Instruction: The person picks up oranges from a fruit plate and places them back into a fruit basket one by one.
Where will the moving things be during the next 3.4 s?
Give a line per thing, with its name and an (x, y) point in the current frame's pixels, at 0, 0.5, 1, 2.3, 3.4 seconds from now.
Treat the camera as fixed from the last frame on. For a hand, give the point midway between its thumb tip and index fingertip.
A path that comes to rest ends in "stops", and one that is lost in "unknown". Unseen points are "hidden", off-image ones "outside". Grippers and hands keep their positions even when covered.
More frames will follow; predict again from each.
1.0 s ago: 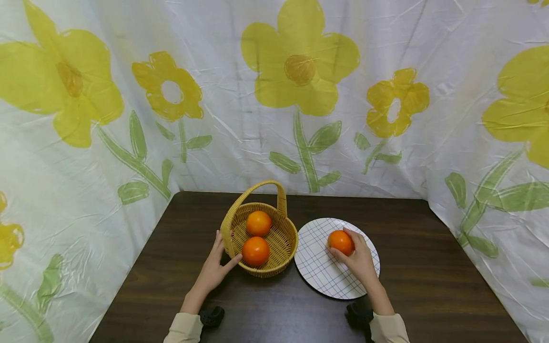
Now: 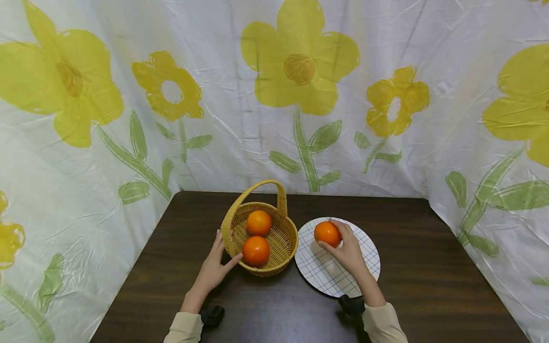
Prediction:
orange: (327, 234) (314, 230) (301, 229) (288, 230) (280, 236)
right hand: (320, 232) (307, 228) (293, 227) (280, 228) (272, 234)

